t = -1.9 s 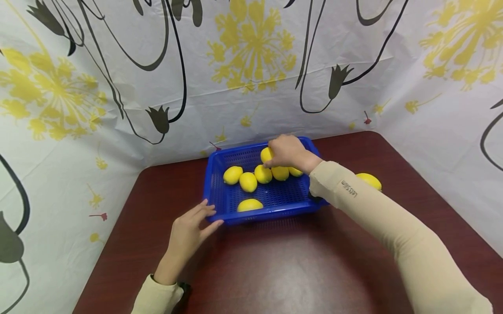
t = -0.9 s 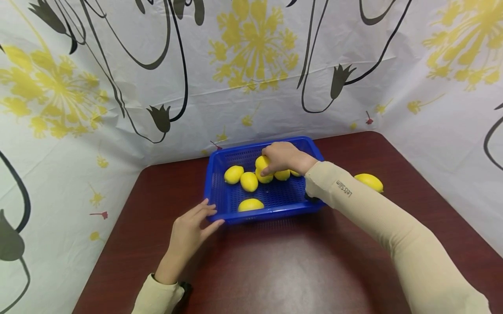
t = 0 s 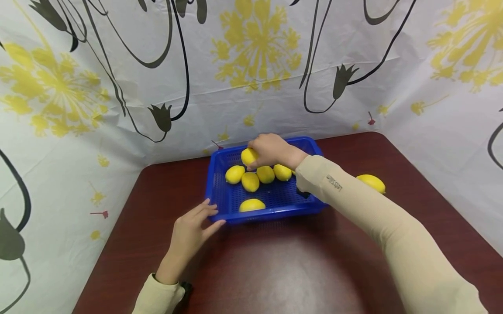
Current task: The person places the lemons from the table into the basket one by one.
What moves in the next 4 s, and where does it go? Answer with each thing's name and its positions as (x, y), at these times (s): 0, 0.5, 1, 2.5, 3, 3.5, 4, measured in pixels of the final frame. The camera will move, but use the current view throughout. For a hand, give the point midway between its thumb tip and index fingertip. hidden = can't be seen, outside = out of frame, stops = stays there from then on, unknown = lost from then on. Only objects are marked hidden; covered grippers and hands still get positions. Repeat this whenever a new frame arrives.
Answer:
yellow lemon: (249, 157) (240, 171) (236, 177) (231, 189) (231, 189) (234, 190) (235, 191)
right hand: (253, 163) (244, 174) (242, 182) (234, 192) stops

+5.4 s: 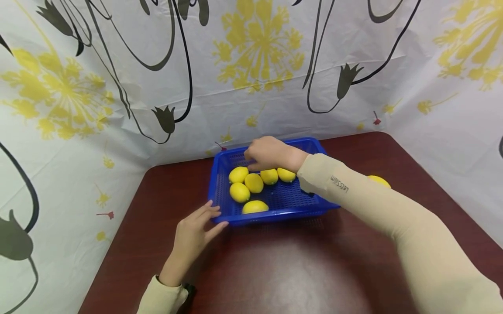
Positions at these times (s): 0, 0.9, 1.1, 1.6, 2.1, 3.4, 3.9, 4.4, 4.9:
yellow lemon: (376, 186) (376, 186) (376, 186) (376, 186) (376, 186) (376, 186) (377, 184) (382, 170) (380, 161)
right hand: (253, 168) (300, 154) (313, 153) (345, 156) (365, 174) (375, 187) (378, 186) (382, 172) (380, 164)

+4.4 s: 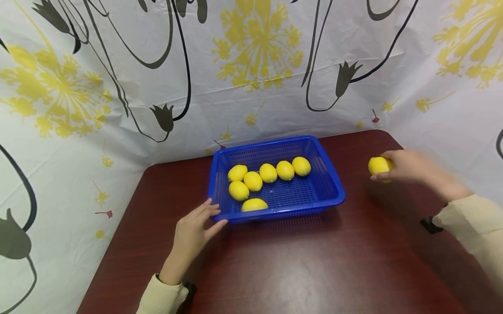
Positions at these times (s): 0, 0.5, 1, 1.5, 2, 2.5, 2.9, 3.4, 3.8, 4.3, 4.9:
yellow lemon: (381, 167) (379, 159) (361, 145) (343, 132) (315, 127) (289, 123) (274, 129) (266, 151) (262, 166) (261, 176) (262, 182)
right hand: (381, 170) (379, 162) (360, 150) (343, 137) (316, 131) (290, 126) (274, 132) (267, 155) (263, 170) (263, 179) (264, 185)

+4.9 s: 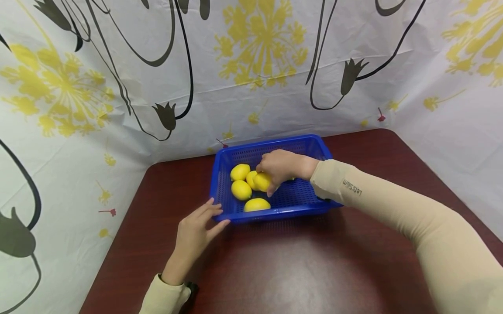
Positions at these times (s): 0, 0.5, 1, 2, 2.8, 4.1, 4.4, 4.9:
yellow lemon: (265, 182) (266, 184) (267, 186) (260, 186) (261, 190) (265, 193) stops
right hand: (267, 185) (268, 187) (270, 189) (262, 189) (265, 193) (269, 195) stops

